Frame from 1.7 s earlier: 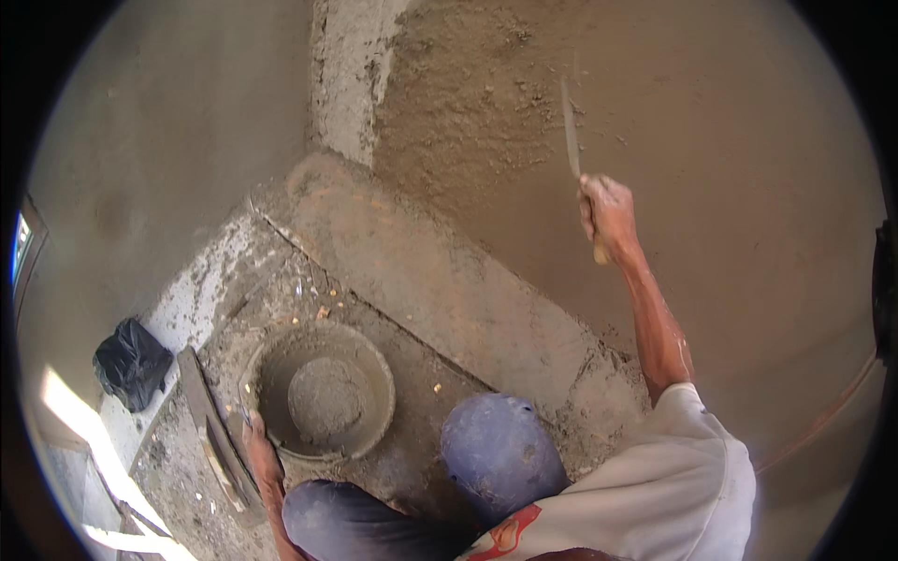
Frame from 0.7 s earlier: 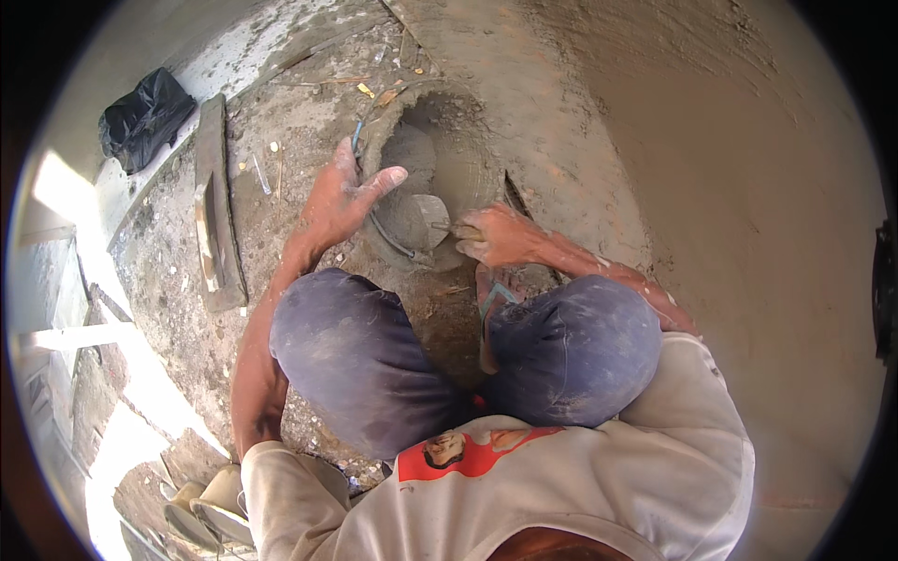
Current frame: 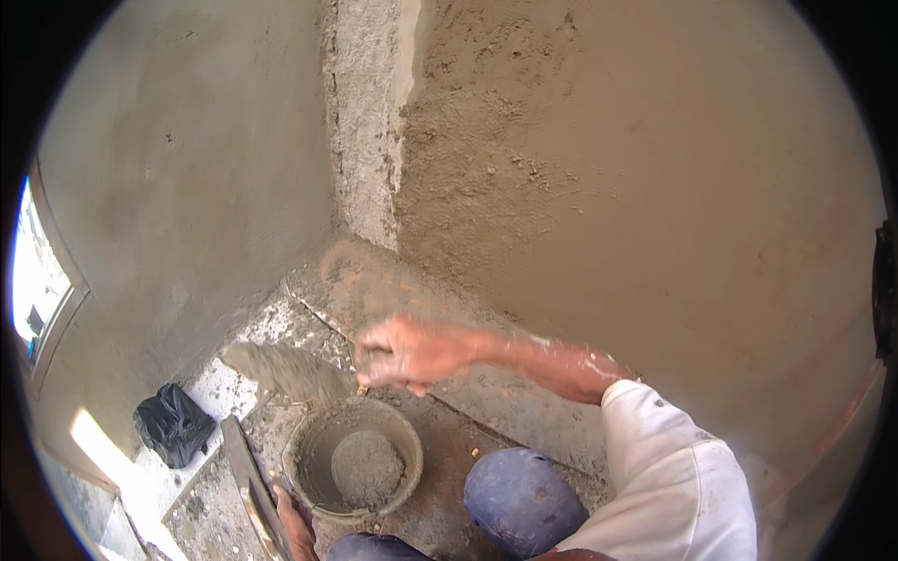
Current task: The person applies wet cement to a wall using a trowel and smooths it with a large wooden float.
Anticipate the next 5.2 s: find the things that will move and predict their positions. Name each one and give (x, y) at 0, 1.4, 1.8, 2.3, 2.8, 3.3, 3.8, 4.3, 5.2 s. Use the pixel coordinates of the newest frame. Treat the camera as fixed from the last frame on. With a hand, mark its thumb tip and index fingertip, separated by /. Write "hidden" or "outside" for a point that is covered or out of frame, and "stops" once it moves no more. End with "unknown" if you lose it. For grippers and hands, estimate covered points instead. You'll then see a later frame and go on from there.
pointed steel trowel with wooden handle: (312, 376) hidden hidden hidden hidden (382, 402) (384, 407) (410, 402) (381, 409)
left hand: (277, 488)/(299, 481) outside outside unknown
right hand: (367, 377)/(376, 381) (405, 397)/(401, 390) (405, 419)/(411, 411) (402, 415)/(408, 397) (402, 414)/(407, 402) (404, 428)/(409, 413) (412, 433)/(418, 427) (433, 429)/(439, 429) (422, 426)/(418, 408)

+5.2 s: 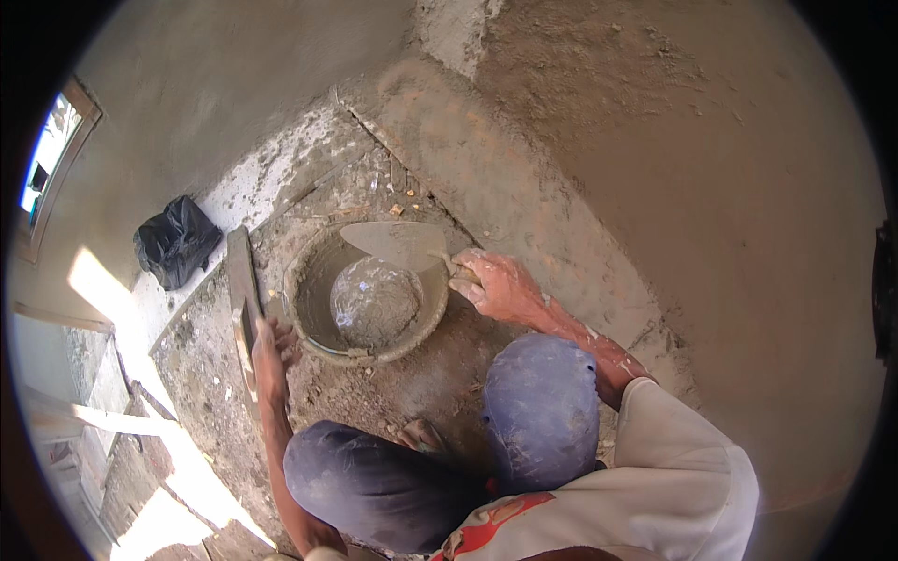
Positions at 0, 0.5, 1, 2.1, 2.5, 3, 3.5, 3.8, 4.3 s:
pointed steel trowel with wooden handle: (415, 248) (422, 259) (437, 324) (441, 313) (420, 288) (440, 278) (435, 258) (449, 294) (426, 256)
mortar bucket with blue wire handle: (368, 290) (414, 286) (408, 293) (423, 290) (428, 274) stops
left hand: (255, 324)/(276, 326) (334, 266)/(334, 274) (336, 269)/(337, 275) (351, 267)/(355, 275) (351, 257)/(356, 262) (357, 251)/(357, 249) (349, 260)/(353, 264) stops
right hand: (459, 284)/(461, 259) (456, 278)/(456, 270) (463, 323)/(459, 312) (456, 327)/(462, 325) (431, 295)/(430, 309) (473, 286)/(463, 276) (472, 265)/(469, 260) (484, 302)/(479, 294) (469, 278)/(460, 270)

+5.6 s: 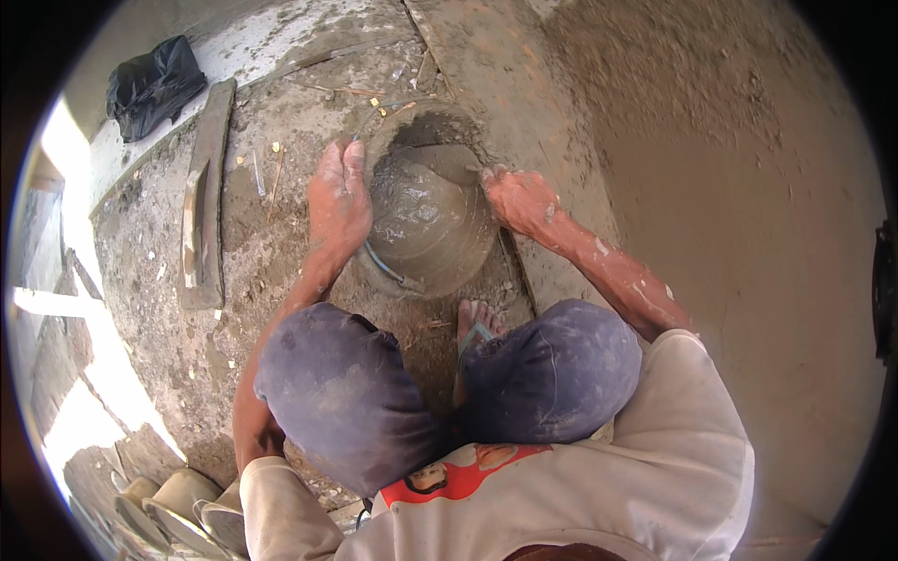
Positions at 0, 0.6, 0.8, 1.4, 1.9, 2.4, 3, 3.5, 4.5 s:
pointed steel trowel with wooden handle: (455, 164) (404, 232) (415, 208) (777, 157) (555, 274) (496, 174) (788, 475) hidden hidden
mortar bucket with blue wire handle: (425, 199) (407, 204) (415, 198) (415, 198) (402, 170) (702, 85) hidden hidden hidden
left hand: (356, 145)/(350, 147) (323, 144)/(324, 149) (312, 154)/(300, 141) (273, 174)/(279, 175) (295, 210)/(292, 200) (355, 180)/(335, 150) unknown
right hand: (498, 204)/(494, 189) (439, 255)/(448, 240) (449, 241)/(456, 227) (770, 172)/(760, 180) (552, 305)/(548, 303) (542, 239)/(537, 214) (791, 472)/(775, 423) unknown

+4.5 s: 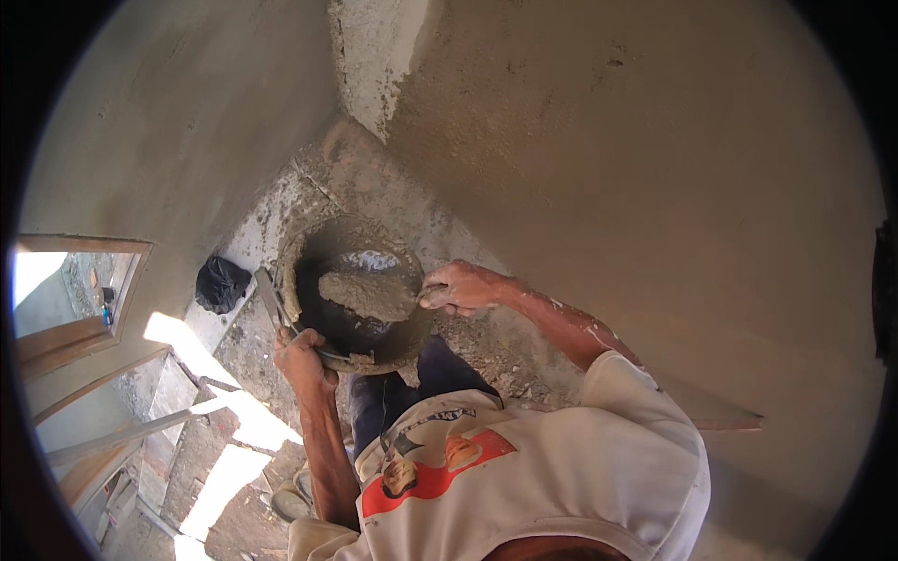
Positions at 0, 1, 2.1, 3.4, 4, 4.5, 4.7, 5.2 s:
pointed steel trowel with wooden handle: (382, 296) (353, 287) (336, 264) (336, 249) (331, 172) (362, 155) (334, 245) (294, 288)
mortar bucket with blue wire handle: (354, 293) (232, 262) (219, 258) (215, 233) (206, 213) (214, 231) (208, 230) (226, 211)
left hand: (316, 336)/(300, 328) (244, 289)/(235, 284) (245, 278)/(233, 274) (235, 263)/(225, 257) (214, 278)/(204, 261) (231, 267)/(224, 257) (230, 255)/(220, 248) (219, 270)/(213, 252)
right hand: (430, 303)/(429, 297) (358, 298)/(367, 283) (362, 299)/(364, 289) (363, 276)/(367, 273) (374, 171)/(382, 189) (404, 196)/(415, 177) (360, 279)/(362, 271) (326, 303)/(332, 291)

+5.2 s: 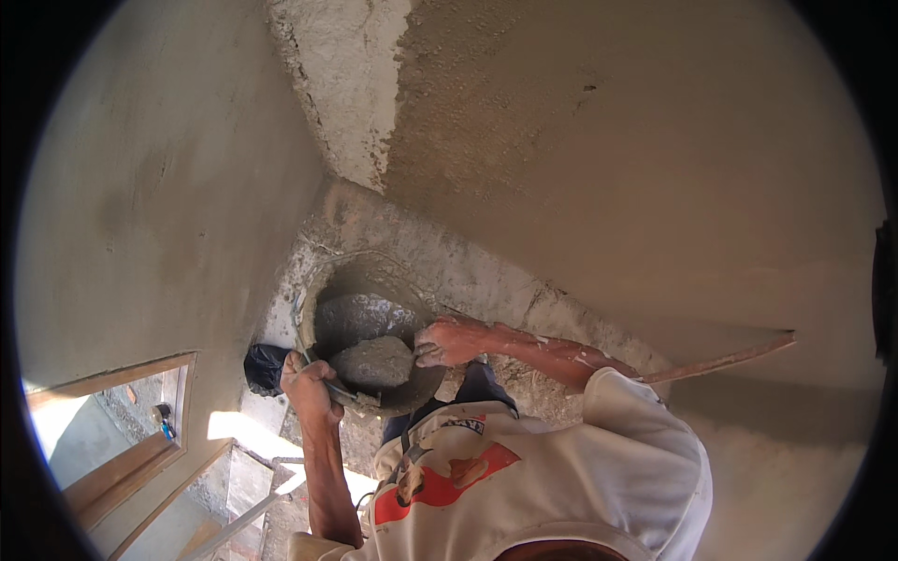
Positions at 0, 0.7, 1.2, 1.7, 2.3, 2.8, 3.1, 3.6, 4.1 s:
pointed steel trowel with wooden handle: (387, 360) (434, 275) (416, 357) (582, 147) (446, 348) (591, 120) (548, 220) (426, 356) (541, 119)
mortar bucket with blue wire handle: (372, 332) (382, 336) (410, 336) (408, 352) (451, 333) (422, 342) (413, 343) (417, 343) (378, 351)
left hand: (324, 370)/(311, 357) (346, 350)/(334, 345) (356, 355)/(343, 346) (367, 377)/(356, 367) (404, 340)/(391, 335) (375, 373)/(361, 366) (375, 367)/(363, 354) (377, 363)/(363, 357) (353, 376)/(339, 369)
right hand: (423, 363)/(420, 351) (482, 298)/(479, 283) (452, 361)/(451, 346) (607, 192)/(612, 196) (483, 351)/(482, 339) (613, 157)/(617, 175) (582, 264)/(587, 247) (460, 362)/(465, 352) (568, 156)/(569, 174)

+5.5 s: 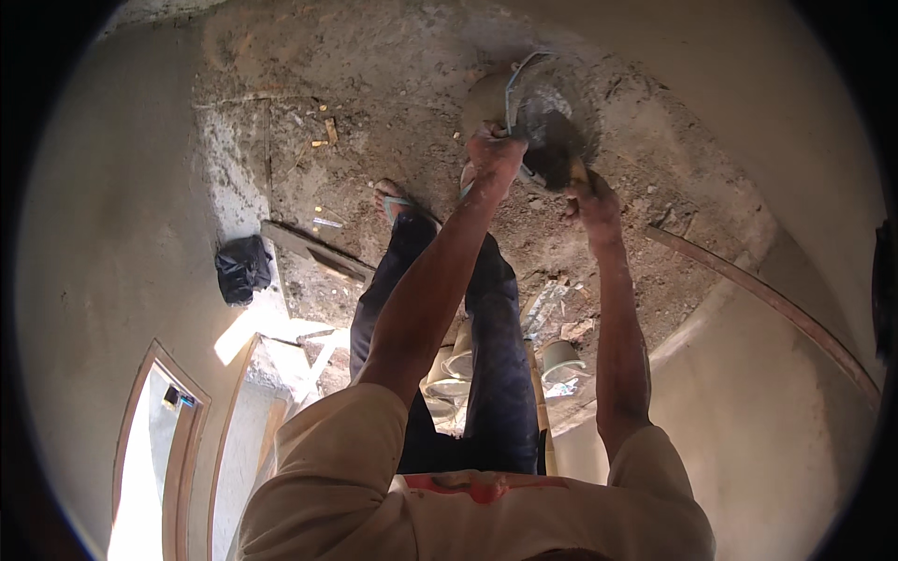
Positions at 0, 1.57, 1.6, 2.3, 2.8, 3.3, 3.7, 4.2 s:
pointed steel trowel with wooden handle: (570, 163) (530, 138) stops
long wooden float: (323, 252) (287, 261) (276, 280) hidden hidden hidden hidden hidden
left hand: (520, 140)/(508, 135) (280, 325)/(279, 305) (267, 341)/(263, 315) unknown
right hand: (576, 178)/(574, 173) (489, 347)/(493, 316) (488, 353)/(492, 320) unknown

